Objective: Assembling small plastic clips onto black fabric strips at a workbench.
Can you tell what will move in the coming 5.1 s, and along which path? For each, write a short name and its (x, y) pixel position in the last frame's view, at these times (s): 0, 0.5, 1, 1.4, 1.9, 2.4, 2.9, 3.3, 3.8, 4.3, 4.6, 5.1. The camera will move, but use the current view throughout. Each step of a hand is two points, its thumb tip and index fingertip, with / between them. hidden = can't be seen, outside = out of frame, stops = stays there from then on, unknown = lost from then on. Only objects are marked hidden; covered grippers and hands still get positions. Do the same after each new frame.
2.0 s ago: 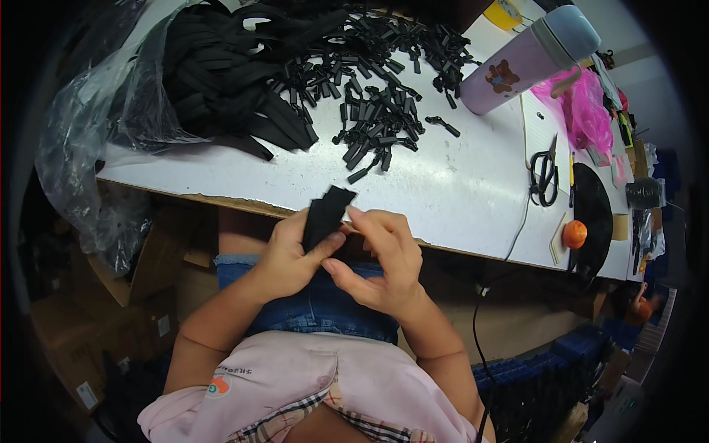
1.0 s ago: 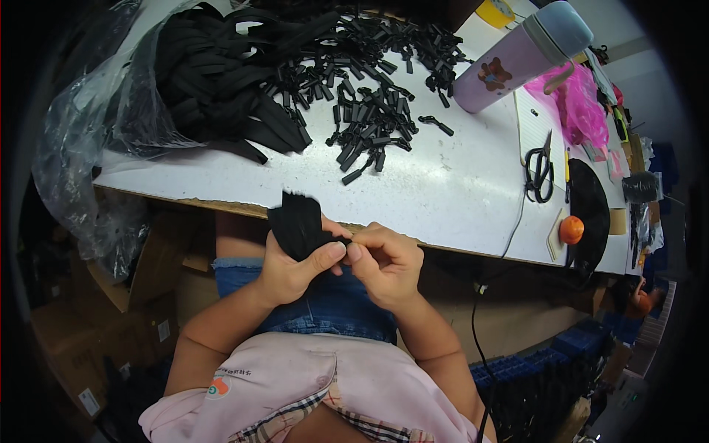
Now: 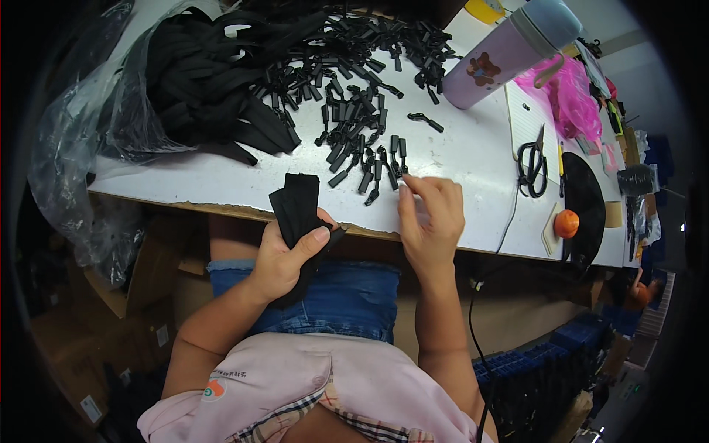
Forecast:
bundle of black fabric zipper strips: (299, 216) (296, 215) (302, 221) (292, 229) (301, 226) (304, 229) (301, 235) (299, 237) (310, 224) (302, 265) (303, 219) (310, 232)
black zipper slider clip: (391, 177) (401, 163) (341, 227) (347, 221) (344, 240) (344, 232) hidden hidden hidden hidden hidden hidden
black zipper slider clip: (377, 179) (377, 179) (377, 179) (377, 179) (377, 179) (377, 179) (377, 179) (377, 179) (377, 179) (377, 179) (375, 175) (346, 222)
left hand: (325, 230)/(331, 226) (327, 228)/(328, 222) (338, 235)/(335, 226) (334, 234)/(334, 219) (336, 245)/(341, 232) (334, 239)/(343, 223) (335, 244)/(340, 229) (333, 242)/(334, 237) (334, 260)/(335, 234) (336, 259)/(338, 244) (330, 236)/(333, 231) (343, 245)/(342, 236)
right hand: (401, 191)/(410, 175) (392, 152)/(396, 150) (353, 233)/(354, 222) (344, 241)/(351, 230) (349, 247)/(353, 244) (345, 241)/(351, 236) (347, 246)/(342, 243) (339, 257)/(346, 245) (329, 257)/(339, 244) (344, 251)/(343, 244) (362, 221)/(368, 201) (362, 245)/(363, 235)

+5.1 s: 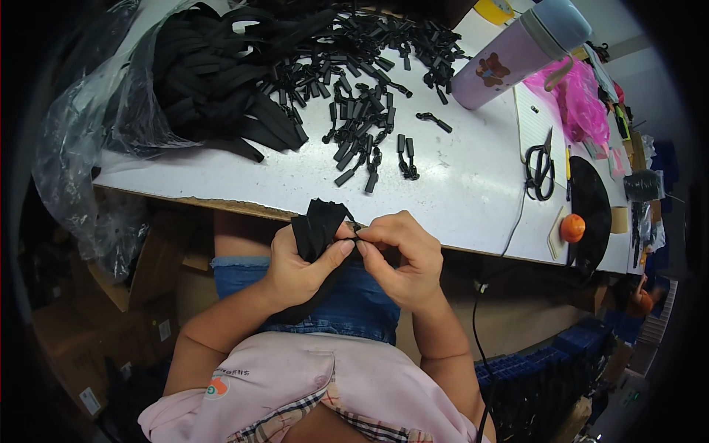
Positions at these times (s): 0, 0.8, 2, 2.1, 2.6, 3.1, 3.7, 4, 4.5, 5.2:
bundle of black fabric zipper strips: (316, 230) (302, 219) (303, 229) (302, 226) (316, 219) (303, 223) (318, 212) (319, 224) (304, 219) (305, 215)
black zipper slider clip: (352, 221) (349, 237) (350, 247) hidden hidden hidden hidden hidden hidden hidden
black zipper slider clip: (401, 151) (401, 151) (401, 151) (401, 151) (401, 151) (401, 151) (398, 153) (356, 219) (355, 223) (351, 231)
left hand: (348, 245)/(348, 235) (339, 241)/(345, 226) (338, 246)/(338, 238) (337, 244)/(338, 240) (334, 244)/(340, 229) (340, 242)/(340, 232) (343, 230)/(345, 224) (350, 238)/(347, 230) (343, 233)/(344, 215) (342, 240)/(344, 223)
right hand: (368, 245)/(368, 234) (359, 244)/(359, 237) (351, 250)/(356, 241) (348, 254)/(354, 244) (331, 240)/(330, 214) (353, 242)/(350, 238) (410, 183)/(414, 169) (369, 233)/(373, 221) (354, 237)/(361, 226) (353, 241)/(353, 238)

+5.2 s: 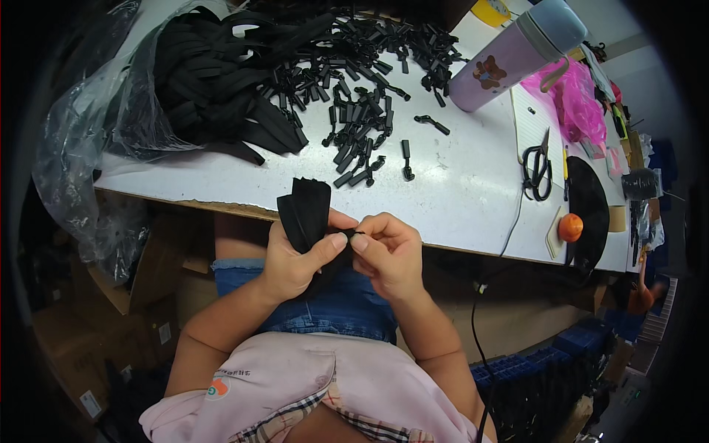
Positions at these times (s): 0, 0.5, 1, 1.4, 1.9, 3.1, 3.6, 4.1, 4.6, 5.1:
bundle of black fabric zipper strips: (306, 217) (311, 231) (306, 236) (321, 247) (314, 241) (313, 221) (310, 230) (316, 218) (314, 217) (319, 223)
black zipper slider clip: (407, 157) (407, 157) (407, 157) (407, 157) (407, 157) (407, 157) (407, 157) (418, 165) (417, 163) (351, 219)
left hand: (343, 242)/(344, 225) (341, 242)/(345, 224) (338, 254)/(338, 241) (340, 253)/(339, 241) (343, 253)/(341, 242) (341, 245)/(344, 236) (345, 246)/(347, 236) (346, 233)/(344, 228) (345, 234)/(342, 228) (351, 238)/(351, 233)
right hand: (353, 243)/(353, 239) (355, 245)/(348, 244) (350, 251)/(354, 242) (350, 249)/(354, 232) (348, 253)/(353, 240) (352, 242)/(348, 235) (362, 238)/(362, 227) (410, 197)/(412, 182) (408, 191)/(408, 179) (366, 233)/(365, 223)

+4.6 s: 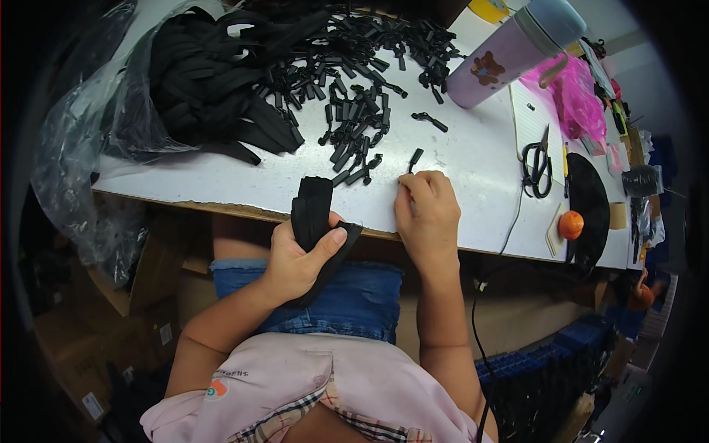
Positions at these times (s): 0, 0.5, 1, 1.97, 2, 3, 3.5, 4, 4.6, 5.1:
bundle of black fabric zipper strips: (311, 217) (316, 222) (309, 225) (299, 218) (299, 219) (310, 230) (302, 235) (307, 231) (317, 223) (301, 222)
black zipper slider clip: (414, 161) (347, 219) (342, 217) (346, 210) (347, 214) (347, 228) (346, 236) hidden hidden hidden
left hand: (342, 234)/(339, 228) (349, 237)/(348, 233) (345, 235)/(344, 229) (342, 232)/(342, 218) (341, 231)/(342, 215) (341, 242)/(347, 230) (338, 247)/(339, 239) (336, 246)/(335, 239) (340, 251)/(344, 235) (333, 242)/(336, 234)
right hand: (405, 190)/(405, 177) (364, 233)/(361, 223) (361, 231)/(358, 219) (352, 236)/(355, 220) (352, 236)/(356, 220) (354, 243)/(354, 242) (347, 250)/(353, 241) (342, 256)/(347, 244) (339, 236)/(343, 217) (354, 240)/(351, 237)

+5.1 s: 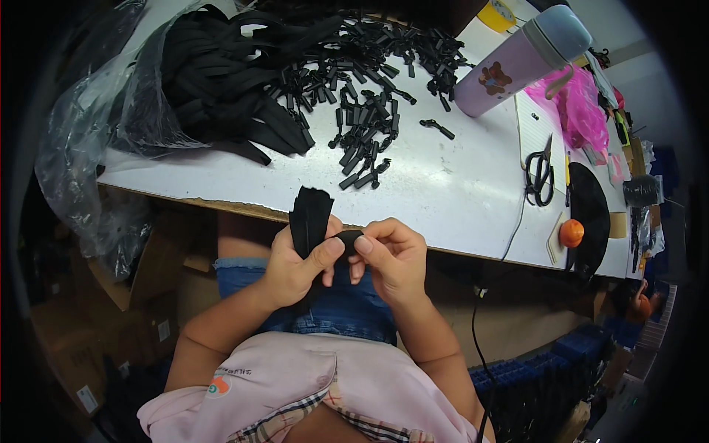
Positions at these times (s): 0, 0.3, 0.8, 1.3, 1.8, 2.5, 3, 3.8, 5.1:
bundle of black fabric zipper strips: (310, 223) (316, 243) (318, 213) (330, 233) (305, 221) (313, 222) (314, 231) (304, 244) (313, 233)
black zipper slider clip: (370, 176) (370, 176) (370, 185) (346, 206) (352, 213) hidden hidden hidden hidden
left hand: (342, 243)/(343, 236) (346, 251)/(348, 242) (338, 227)/(342, 225) (351, 236)/(349, 230) (340, 232)/(341, 212) (343, 237)/(350, 221) (349, 247)/(350, 227) (339, 254)/(340, 247) (340, 245)/(343, 227)
right hand: (362, 242)/(358, 239) (357, 248)/(353, 248) (395, 183)/(388, 167) (366, 232)/(368, 225) (355, 235)/(360, 228) (352, 239)/(357, 236) (359, 240)/(356, 237) (348, 260)/(356, 242) (351, 245)/(346, 235)

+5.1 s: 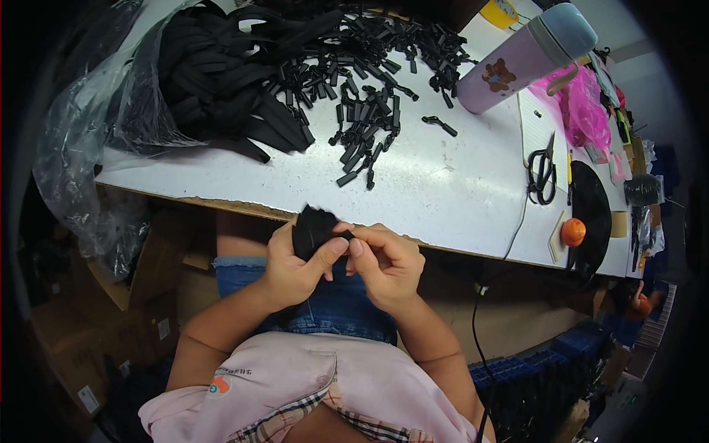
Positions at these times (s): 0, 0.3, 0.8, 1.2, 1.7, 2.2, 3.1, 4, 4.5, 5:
bundle of black fabric zipper strips: (314, 233) (322, 259) (318, 214) (324, 218) (311, 223) (307, 220) (316, 229) (326, 213) (305, 238) (308, 214)
black zipper slider clip: (370, 175) (370, 175) (394, 168) (355, 212) (345, 205) (355, 234) hidden hidden hidden hidden
left hand: (341, 244)/(343, 226) (344, 254)/(348, 239) (344, 228)/(346, 226) (350, 231)/(348, 225) (346, 232)/(345, 221) (343, 239)/(349, 223) (342, 239)/(348, 224) (331, 236)/(340, 223) (337, 246)/(338, 230) (329, 223)/(339, 222)
right hand: (352, 245)/(347, 234) (355, 240)/(347, 227) (390, 211)/(387, 198) (365, 231)/(364, 220) (358, 232)/(360, 220) (360, 240)/(362, 236) (356, 242)/(357, 242) (334, 246)/(333, 220) (350, 242)/(346, 239) (375, 153)/(382, 150)

